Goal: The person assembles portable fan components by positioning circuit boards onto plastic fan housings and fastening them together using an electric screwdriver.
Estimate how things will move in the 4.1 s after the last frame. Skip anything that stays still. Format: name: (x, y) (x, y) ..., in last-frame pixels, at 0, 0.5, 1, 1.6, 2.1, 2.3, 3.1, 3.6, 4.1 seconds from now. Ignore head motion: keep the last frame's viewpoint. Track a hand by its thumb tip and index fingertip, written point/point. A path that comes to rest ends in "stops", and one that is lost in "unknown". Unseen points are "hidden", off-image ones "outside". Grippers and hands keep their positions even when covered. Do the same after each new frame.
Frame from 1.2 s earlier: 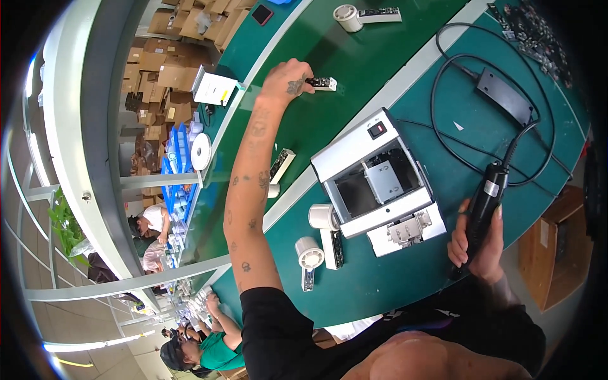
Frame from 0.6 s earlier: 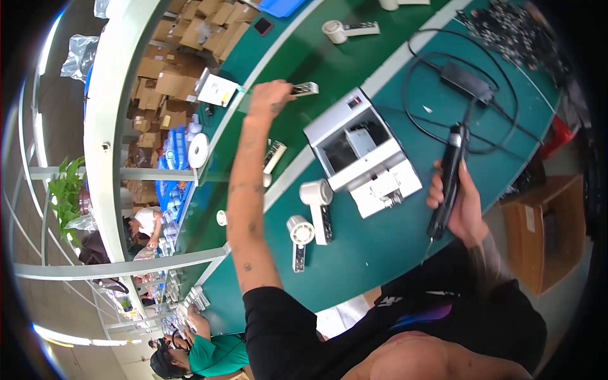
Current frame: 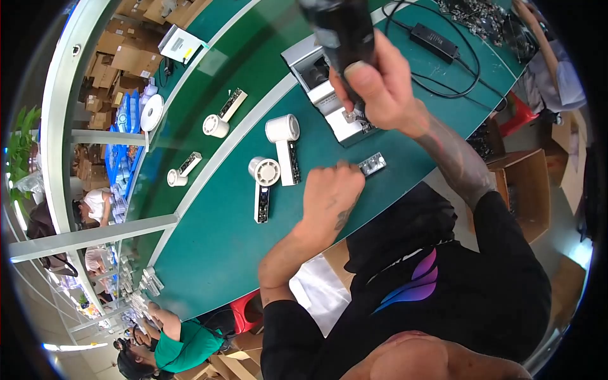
black electric screwdriver: (344, 33) (398, 70) (403, 86) (446, 66) (407, 82) (410, 89) (446, 72) (375, 69) (326, 91)
white fan housing with circuit board: (359, 170) (365, 166) (367, 166) (367, 165) (367, 165) (367, 166) (367, 157) (357, 164) hidden
left hand: (348, 186)/(346, 185) (365, 180)/(352, 173) (362, 179)/(351, 174) (366, 180)/(354, 174) (366, 179)/(353, 174) (368, 179)/(355, 175) (372, 174)/(357, 170) (348, 197)/(331, 170) unknown
right hand: (347, 70)/(338, 59) (408, 92)/(364, 67) (412, 111)/(367, 79) (499, 96)/(387, 71) (420, 107)/(371, 71) (426, 110)/(378, 78) (497, 93)/(398, 95) (395, 83)/(340, 72) (342, 117)/(302, 97)

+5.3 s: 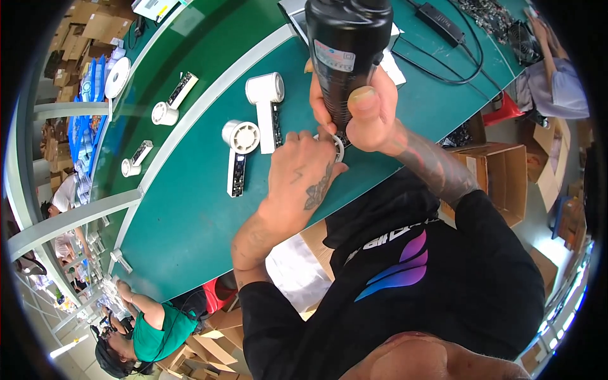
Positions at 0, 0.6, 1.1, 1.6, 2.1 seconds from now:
black electric screwdriver: (346, 52) (414, 17) (413, 49) (403, 68) (423, 73)
white fan housing with circuit board: (344, 143) (353, 138) (355, 136) (353, 138) (361, 136)
left hand: (338, 168)/(326, 143) (339, 166)/(329, 125) (344, 165)/(337, 124) (349, 160)/(342, 139) (353, 154)/(346, 136)
right hand: (367, 101)/(303, 68) (473, 42)/(380, 39) (457, 86)/(354, 35) (425, 110)/(350, 60) (448, 114)/(362, 63)

